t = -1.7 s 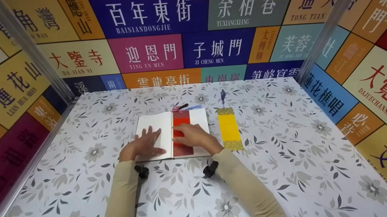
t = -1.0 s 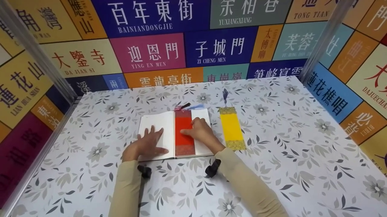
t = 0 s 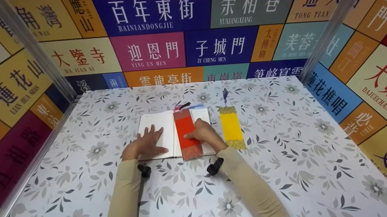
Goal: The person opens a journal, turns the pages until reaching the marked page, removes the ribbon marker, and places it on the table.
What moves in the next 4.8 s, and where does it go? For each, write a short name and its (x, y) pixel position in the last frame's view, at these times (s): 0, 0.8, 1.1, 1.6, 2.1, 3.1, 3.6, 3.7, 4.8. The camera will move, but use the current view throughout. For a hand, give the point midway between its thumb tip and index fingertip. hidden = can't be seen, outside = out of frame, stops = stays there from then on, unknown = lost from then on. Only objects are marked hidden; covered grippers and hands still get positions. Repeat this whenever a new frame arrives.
red bookmark with pink tassel: (187, 134) (185, 127) (187, 124) (206, 111) (235, 104) (252, 120) (251, 125) stops
right hand: (193, 131) (192, 119) (195, 117) (215, 103) (245, 98) (261, 113) (262, 122) (262, 123) (237, 119)

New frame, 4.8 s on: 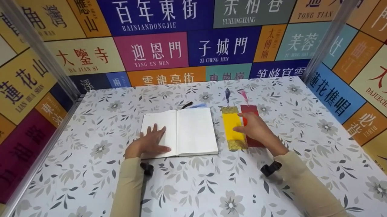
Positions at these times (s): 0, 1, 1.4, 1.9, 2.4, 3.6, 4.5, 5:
right hand: (240, 119) (200, 139) (199, 144) (203, 145) (203, 142) (212, 116) stops

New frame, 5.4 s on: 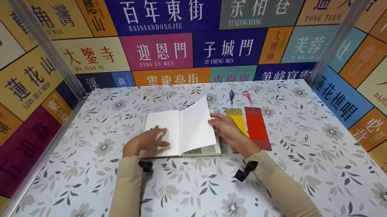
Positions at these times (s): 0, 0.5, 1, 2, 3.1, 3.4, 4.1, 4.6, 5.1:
cream bookmark with dark tassel: (193, 151) (193, 151) (193, 151) (193, 151) (193, 151) (193, 129) (192, 131) (190, 133) (187, 131)
left hand: (172, 133) (166, 127) (153, 114) (171, 137) stops
right hand: (211, 115) (195, 114) (183, 139) (183, 144) (186, 132) (196, 124) (199, 128) (198, 131) (194, 127)

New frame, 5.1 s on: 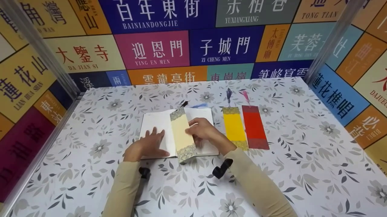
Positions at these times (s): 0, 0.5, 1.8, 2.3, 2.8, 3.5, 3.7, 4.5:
cream bookmark with dark tassel: (183, 134) (188, 125) (260, 95) (268, 102) (280, 112) (273, 126) stops
right hand: (191, 127) (197, 117) (271, 90) (280, 96) (292, 109) (283, 121) (282, 122) (266, 114)

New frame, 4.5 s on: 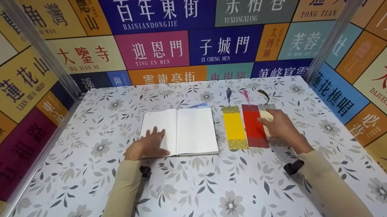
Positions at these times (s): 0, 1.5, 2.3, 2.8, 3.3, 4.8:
right hand: (265, 112) (207, 134) (195, 144) (197, 145) (200, 142) (216, 112)

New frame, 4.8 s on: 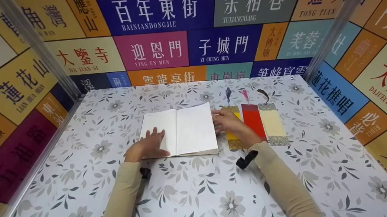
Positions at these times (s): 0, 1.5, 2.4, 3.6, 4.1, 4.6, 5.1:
left hand: (170, 139) (167, 135) (154, 116) (171, 134) stops
right hand: (215, 112) (209, 112) (185, 134) (182, 142) (182, 142) (182, 142) (183, 139)

